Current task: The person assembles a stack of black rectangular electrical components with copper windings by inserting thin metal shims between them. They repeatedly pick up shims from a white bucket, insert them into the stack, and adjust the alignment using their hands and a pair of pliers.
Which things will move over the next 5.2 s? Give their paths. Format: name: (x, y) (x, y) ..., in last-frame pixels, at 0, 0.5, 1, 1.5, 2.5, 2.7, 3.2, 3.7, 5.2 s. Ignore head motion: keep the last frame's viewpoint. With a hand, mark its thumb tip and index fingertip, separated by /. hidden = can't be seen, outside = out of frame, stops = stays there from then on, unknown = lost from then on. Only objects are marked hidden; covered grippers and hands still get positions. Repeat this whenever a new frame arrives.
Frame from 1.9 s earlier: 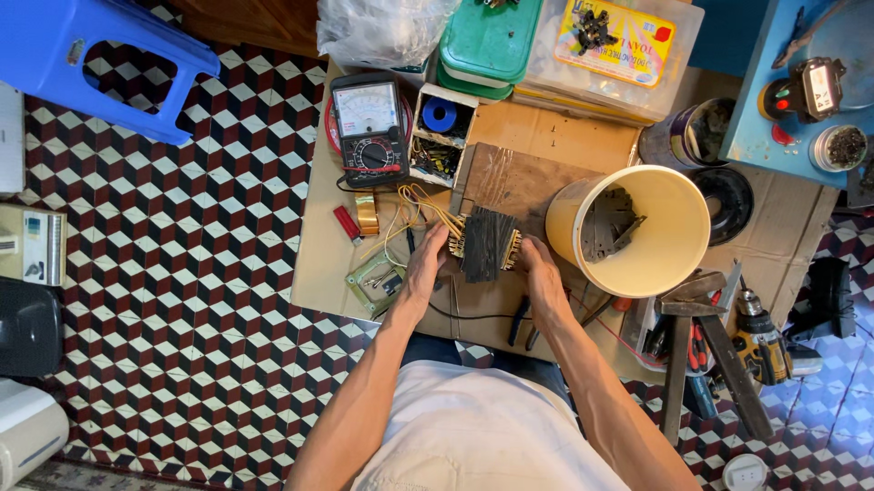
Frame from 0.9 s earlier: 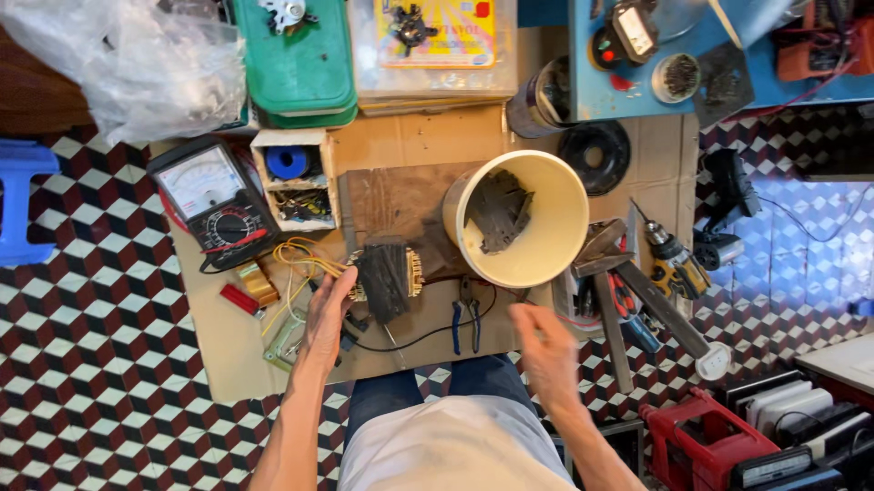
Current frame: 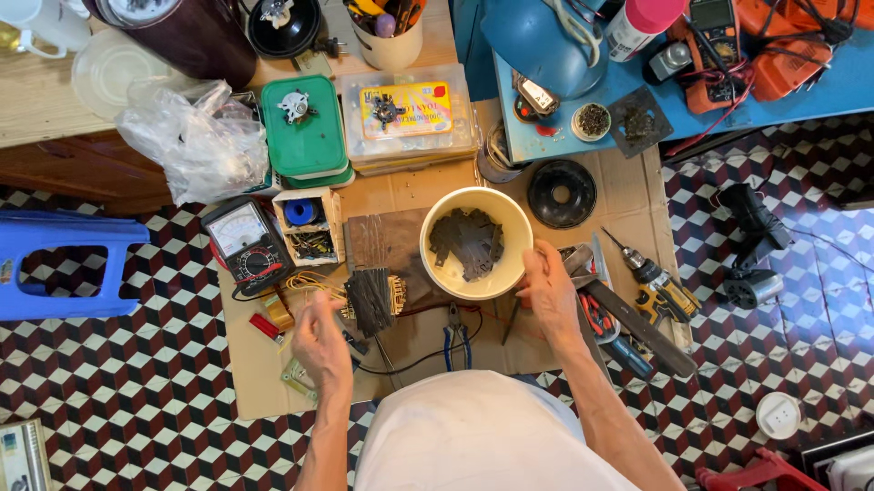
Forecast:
transformer with laminated core and yellow wires: (373, 299) (373, 299) (373, 299) (368, 314) (348, 335) (344, 346) (441, 271) (479, 215) (490, 202)
small brown wooden board: hidden hidden hidden (374, 306) (357, 323) (357, 326) (445, 254) (479, 212) (479, 209)
left hand: (320, 295)/(335, 296) (287, 306)/(298, 301) (325, 330)/(327, 327) (333, 312)/(329, 305) (312, 309)/(323, 317) (302, 324)/(316, 332) (375, 240)/(382, 241) (416, 197)/(423, 208) (408, 224)/(396, 216)
right hand: (531, 255)/(537, 245) (502, 261)/(501, 257) (431, 321)/(434, 318) (407, 284)/(413, 282) (395, 308)/(399, 314) (395, 318)/(400, 326) (487, 247)/(489, 262) (515, 197)/(528, 205) (541, 212)/(536, 219)

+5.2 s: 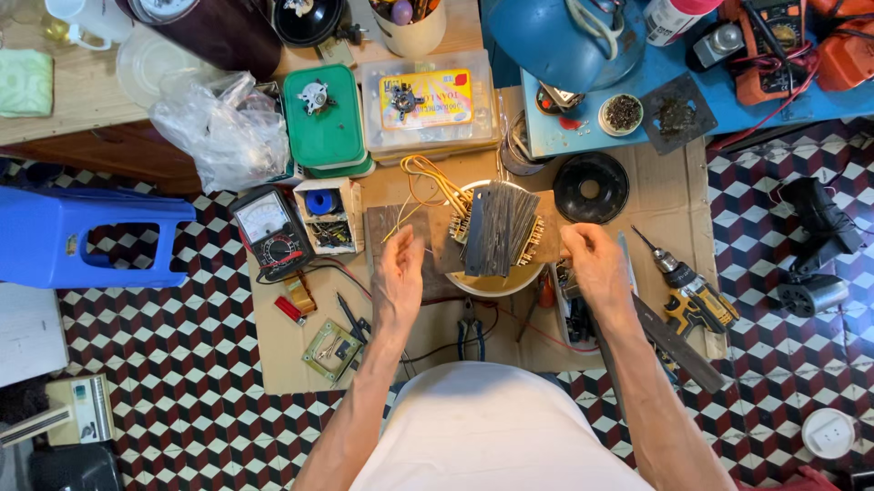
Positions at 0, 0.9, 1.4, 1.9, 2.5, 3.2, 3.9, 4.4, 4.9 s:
stack of thin dark metal shims: (479, 232) (481, 223) (489, 229) (491, 236) (490, 250) (545, 221) (562, 224) (566, 223) (564, 242)
left hand: (419, 241)/(411, 228) (510, 272)/(477, 217) (497, 269)/(477, 224) (483, 265)/(474, 225) (470, 290)/(474, 257) (441, 339)/(435, 307) (500, 337)/(486, 310) (505, 333)/(487, 310) (495, 316)/(483, 293)
right hand: (568, 231)/(564, 235) (570, 241)/(557, 242) (557, 257)/(539, 258) (527, 263)/(513, 263) (518, 290)/(497, 274) (538, 221)/(554, 219) (552, 216)/(555, 211) (551, 222)/(553, 210) (558, 231)/(552, 220)

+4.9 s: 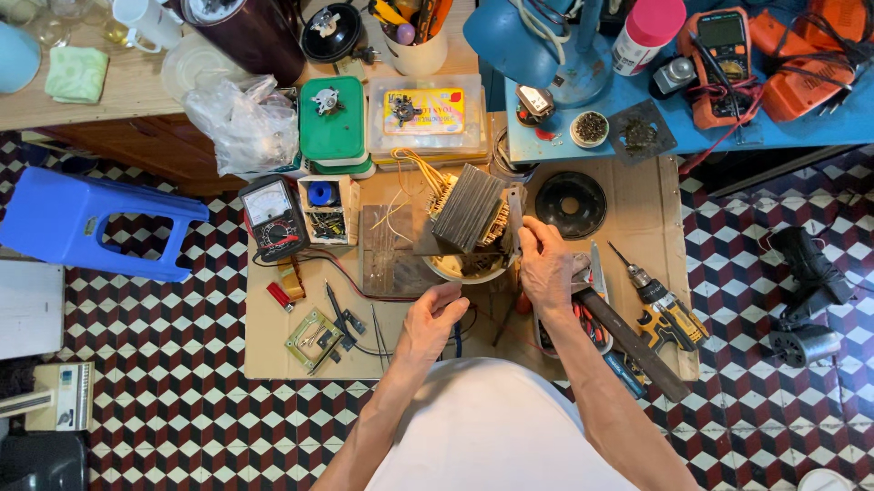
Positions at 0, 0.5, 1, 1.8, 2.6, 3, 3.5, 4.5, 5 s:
stack of thin dark metal shims: (515, 218) (507, 235) stops
single thin metal shim: hidden (516, 221) (538, 226) (489, 224) (492, 208) (490, 209) (490, 211) (482, 213) hidden
left hand: (462, 302)/(456, 286) (444, 299)/(442, 281) (438, 282)/(442, 266) (464, 259)/(459, 251) (481, 242)/(470, 234) (478, 242)/(468, 234) (469, 244)/(465, 236) (467, 251)/(455, 237) (468, 240)/(459, 248)
right hand: (525, 230)/(522, 222) (523, 238)/(520, 225) (545, 240)/(538, 231) (526, 196)/(525, 189) (517, 176)/(521, 165) (516, 178)/(520, 166) (512, 178)/(516, 163) (501, 178)/(502, 170) (487, 199)/(494, 178)

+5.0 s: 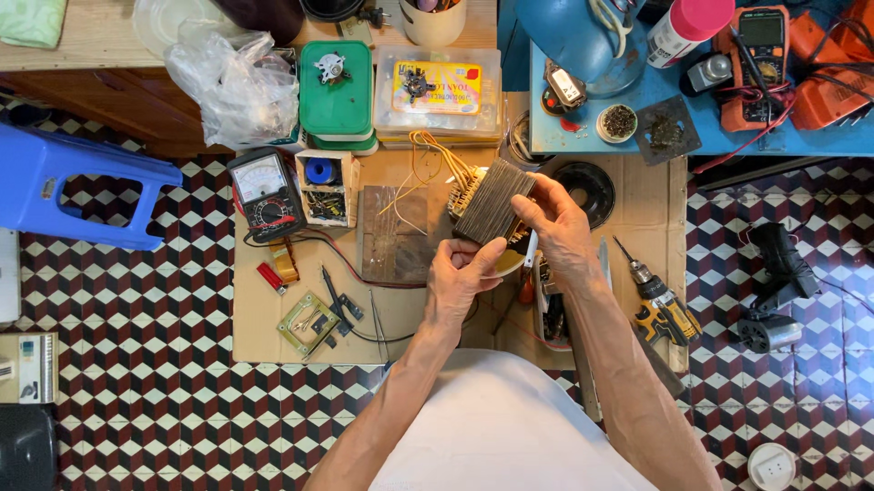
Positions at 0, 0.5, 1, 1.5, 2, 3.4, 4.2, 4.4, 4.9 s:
transformer with laminated core and yellow wires: (492, 205) (494, 210) (495, 208) (504, 202) (505, 192) (507, 198) (509, 201) (509, 206) (509, 214)
left hand: (497, 244)/(480, 249) (498, 248)/(484, 253) (491, 248)/(482, 256) (500, 200)/(482, 159) (514, 210)/(474, 147) (478, 254)/(503, 143) (495, 245)/(536, 146) (494, 248)/(536, 148) (489, 259)/(531, 158)
right hand: (519, 200)/(522, 175) (519, 204)/(523, 183) (552, 215)/(555, 188) (566, 321)/(591, 302) (560, 317)/(582, 299) (571, 222)/(574, 196) (544, 195)/(536, 171) (551, 178)/(533, 178) (549, 176)/(543, 179)

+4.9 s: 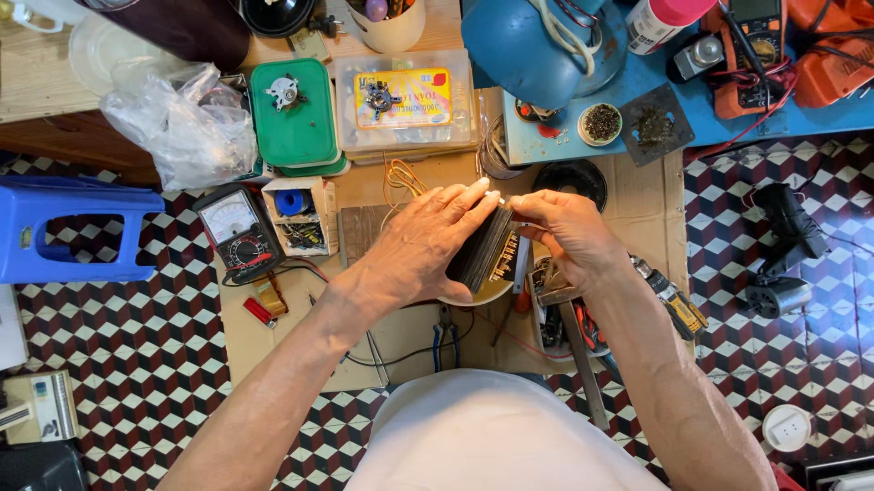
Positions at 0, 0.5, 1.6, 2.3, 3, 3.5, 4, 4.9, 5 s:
transformer with laminated core and yellow wires: (481, 245) (478, 250) (468, 237) (470, 229) (472, 242) (471, 234) (470, 226) (459, 233) (459, 239)
left hand: (462, 302)/(495, 195) (474, 309)/(492, 197) (464, 266)/(474, 200) (465, 258)/(483, 202) (464, 266)/(480, 212) (462, 266)/(480, 209) (461, 259)/(480, 199) (461, 278)/(462, 211) (476, 271)/(461, 221)
right hand: (520, 200)/(514, 203) (529, 205)/(523, 193) (502, 237)/(512, 185) (511, 185)/(506, 184) (526, 155)/(525, 157) (522, 162)/(534, 157) (517, 167)/(522, 163) (565, 192)/(561, 182) (553, 245)/(545, 247)

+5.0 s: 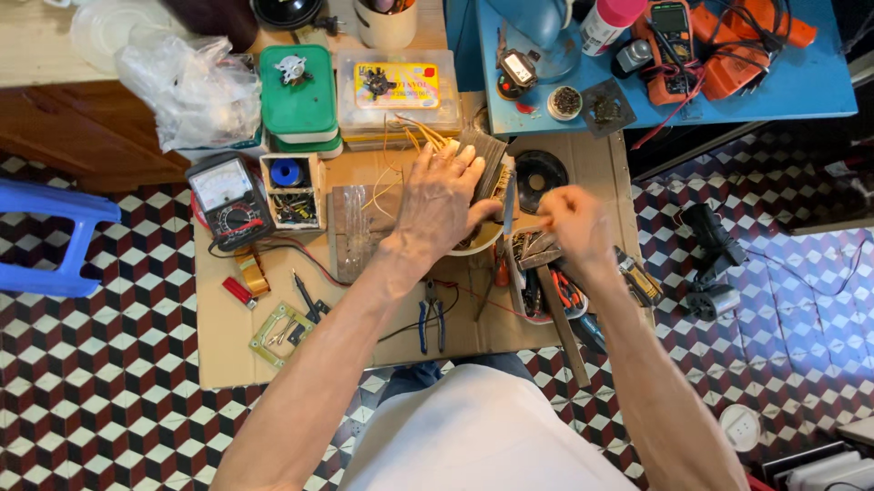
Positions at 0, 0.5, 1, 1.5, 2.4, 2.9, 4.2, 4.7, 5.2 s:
transformer with laminated core and yellow wires: (479, 168) (500, 188) (504, 187) (498, 182) (501, 173) (482, 189) stops
left hand: (490, 207)/(479, 161) (508, 162)/(497, 168) (510, 160)/(498, 168) (510, 162)/(498, 166) (491, 157)/(477, 169) (455, 239)/(471, 137) (508, 223)/(444, 150) (463, 164)/(453, 155) (463, 170)/(453, 155)
right hand: (547, 196)/(540, 204) (489, 300)/(494, 300) (548, 176)/(537, 173) (516, 173)/(504, 160) (588, 146)/(585, 183) (533, 204)/(530, 194) (517, 227)/(525, 217) (522, 224)/(519, 217) (531, 225)/(525, 220)

